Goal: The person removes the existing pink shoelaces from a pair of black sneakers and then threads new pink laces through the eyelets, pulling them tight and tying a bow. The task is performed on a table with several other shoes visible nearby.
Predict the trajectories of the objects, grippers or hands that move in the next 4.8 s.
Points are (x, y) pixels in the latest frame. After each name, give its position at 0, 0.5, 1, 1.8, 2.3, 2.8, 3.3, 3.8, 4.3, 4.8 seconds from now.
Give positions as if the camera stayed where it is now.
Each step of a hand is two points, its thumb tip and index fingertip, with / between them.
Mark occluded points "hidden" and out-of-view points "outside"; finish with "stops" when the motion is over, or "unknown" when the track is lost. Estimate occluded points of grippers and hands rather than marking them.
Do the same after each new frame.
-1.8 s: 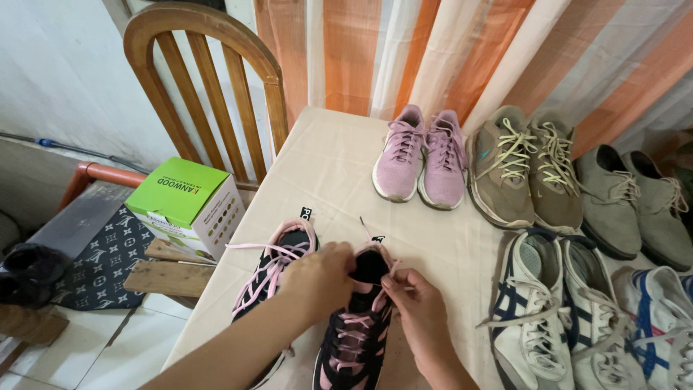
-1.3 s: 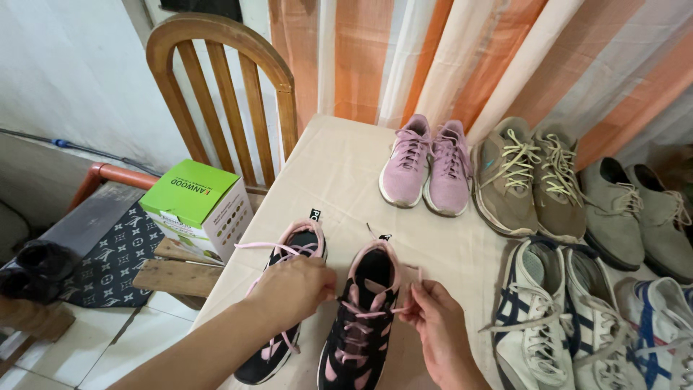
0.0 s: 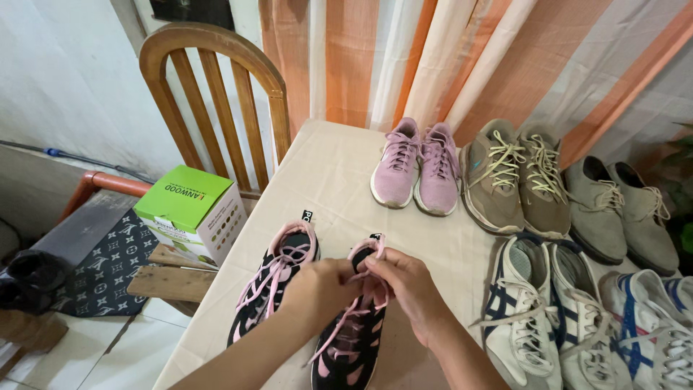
pink shoelace: (355, 300) (358, 285) (355, 300) (356, 301) (363, 298) (366, 288) (368, 291) (357, 300) (370, 303) (369, 296)
left hand: (363, 287)/(350, 289) (334, 251)/(341, 255) (261, 268)/(267, 276) (334, 295)/(330, 291) (352, 281)/(361, 288) (358, 291)/(370, 276) (357, 301)/(363, 281) (357, 293)/(357, 292) (371, 290)/(370, 282) (376, 302)/(371, 284)
right hand: (372, 261)/(362, 273) (394, 271)/(379, 283) (432, 308)/(421, 312) (377, 307)/(386, 312) (391, 282)/(377, 289) (380, 288)/(363, 288) (373, 291)/(372, 292) (369, 281)/(367, 292) (381, 281)/(379, 292) (381, 284)/(380, 292)

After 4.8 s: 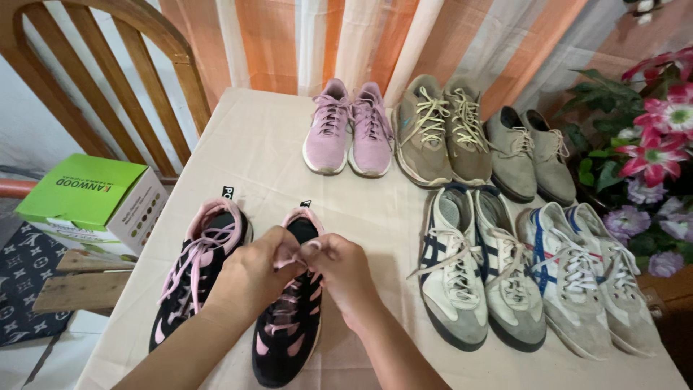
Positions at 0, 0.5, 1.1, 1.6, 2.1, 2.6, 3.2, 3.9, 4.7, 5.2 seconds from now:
black and pink sneaker: (288, 300) (288, 300) (288, 300) (288, 300) (288, 300) (288, 300) (288, 300) (325, 281) (324, 267) (309, 293)
black and pink sneaker: (197, 276) (197, 276) (197, 276) (197, 276) (197, 276) (197, 276) (197, 276) (197, 276) (199, 291) (194, 289)
pink shoelace: (292, 262) (303, 261) (306, 260) (301, 260) (294, 266) (294, 273) (290, 274) (316, 264) stops
pink shoelace: (195, 258) (195, 258) (195, 258) (195, 258) (195, 258) (195, 258) (195, 258) (195, 258) (195, 258) (216, 269)
left hand: (300, 267)/(293, 250) (295, 257)/(289, 253) (292, 257)/(287, 251) (290, 262)/(283, 250) (287, 250)/(289, 240) (265, 228)/(262, 218) (265, 246)/(253, 229) (329, 296)/(307, 258) (212, 252)/(224, 218) (212, 275)/(214, 257)
right hand: (304, 249)/(305, 257) (295, 256)/(304, 264) (299, 257)/(301, 261) (301, 259)/(302, 263) (299, 275)/(312, 273) (314, 309)/(326, 307) (313, 310)/(329, 299) (332, 296)/(344, 278) (301, 291)/(336, 249) (219, 302)/(252, 280)

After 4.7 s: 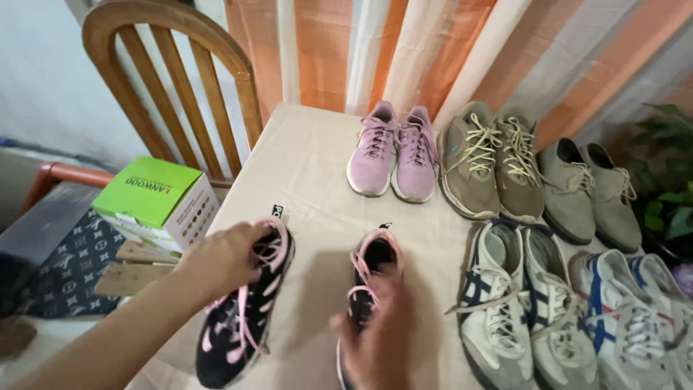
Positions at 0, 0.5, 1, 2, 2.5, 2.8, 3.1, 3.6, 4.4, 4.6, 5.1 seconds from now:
black and pink sneaker: (365, 300) (349, 326) stops
black and pink sneaker: (244, 304) (232, 301) (221, 325) stops
pink shoelace: (245, 292) (239, 280) (263, 266) (313, 234) (316, 289) (287, 291) (344, 283) (406, 327) (379, 312) (385, 315) (415, 334)
left hand: (258, 266)/(271, 235) (255, 288)/(258, 270) (230, 226)/(241, 231) (285, 229)/(278, 251) (285, 244)/(276, 264) (293, 265)/(280, 282) (259, 249)/(247, 271) (298, 280)/(285, 287) (282, 277)/(295, 279) (278, 286)/(280, 297) (235, 343)/(233, 333)
right hand: (338, 317)/(376, 280) (259, 315)/(291, 297) (353, 274)/(340, 277) (447, 239)/(435, 244) (487, 274)/(494, 270) (347, 264)/(348, 279) (491, 274)/(488, 276) (319, 278)/(315, 283) (309, 293)/(312, 303) (281, 298)/(285, 289) (271, 342)/(284, 338)

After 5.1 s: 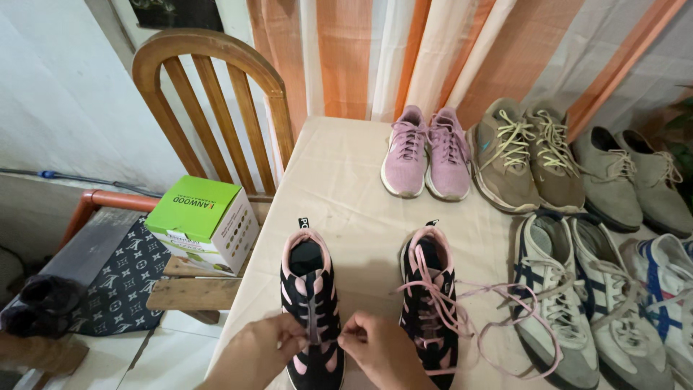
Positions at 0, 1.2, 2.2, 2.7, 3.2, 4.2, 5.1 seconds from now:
black and pink sneaker: (311, 311) (321, 309) (360, 248) (338, 264) stops
pink shoelace: (504, 314) (513, 322) (545, 325) (521, 325) (521, 323) (519, 319) (518, 318)
left hand: (305, 340)/(300, 331) (317, 356)/(309, 345) (322, 273)/(335, 259) (312, 304)/(316, 291) (313, 302)/(311, 287) (318, 303)/(310, 298) (319, 298)/(316, 297)
right hand: (339, 338)/(349, 334) (328, 351)/(336, 349) (347, 275)/(353, 270) (327, 305)/(331, 300) (326, 302)/(329, 301) (337, 297)/(341, 298) (341, 297)/(344, 297)

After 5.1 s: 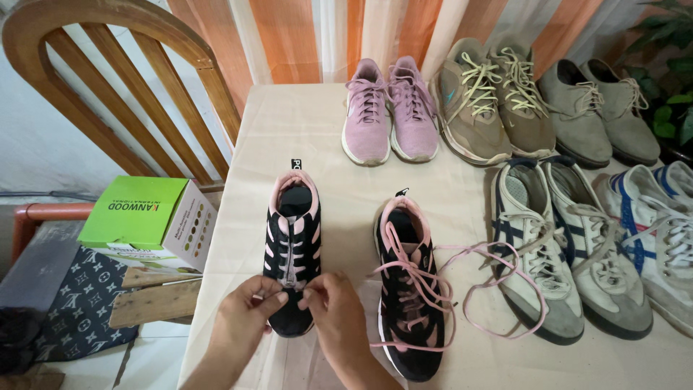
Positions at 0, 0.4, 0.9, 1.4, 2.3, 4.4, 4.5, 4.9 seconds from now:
black and pink sneaker: (292, 252) (296, 253) (293, 253) (294, 252) (261, 271) stops
pink shoelace: (498, 280) (502, 282) (498, 279) (499, 281) (450, 274) (169, 296) (226, 287) (307, 273)
left hand: (284, 295)/(282, 293) (287, 295)/(284, 297) (281, 294)/(284, 297) (283, 298)/(281, 290) (217, 270)/(221, 271) (133, 202)/(136, 196) (200, 278)/(200, 279) (214, 278)/(222, 277)
right hand: (306, 291)/(310, 290) (300, 296)/(306, 295) (304, 292)/(308, 292) (297, 294)/(300, 290) (325, 310)/(326, 288) (310, 305)/(326, 286) (318, 300)/(321, 288) (325, 255)/(328, 253)

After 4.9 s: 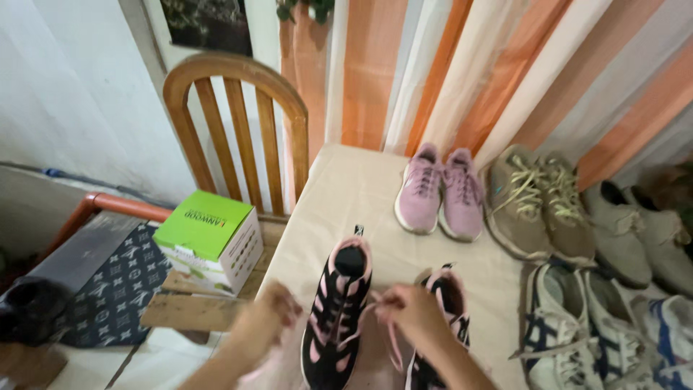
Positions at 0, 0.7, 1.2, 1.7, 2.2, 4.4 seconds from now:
pink shoelace: (363, 320) (347, 81) (410, 56) (399, 7) (390, 20) hidden
left hand: (286, 303)/(291, 303) outside outside outside outside (302, 301)/(296, 300)
right hand: (381, 308)/(383, 306) outside outside outside outside unknown

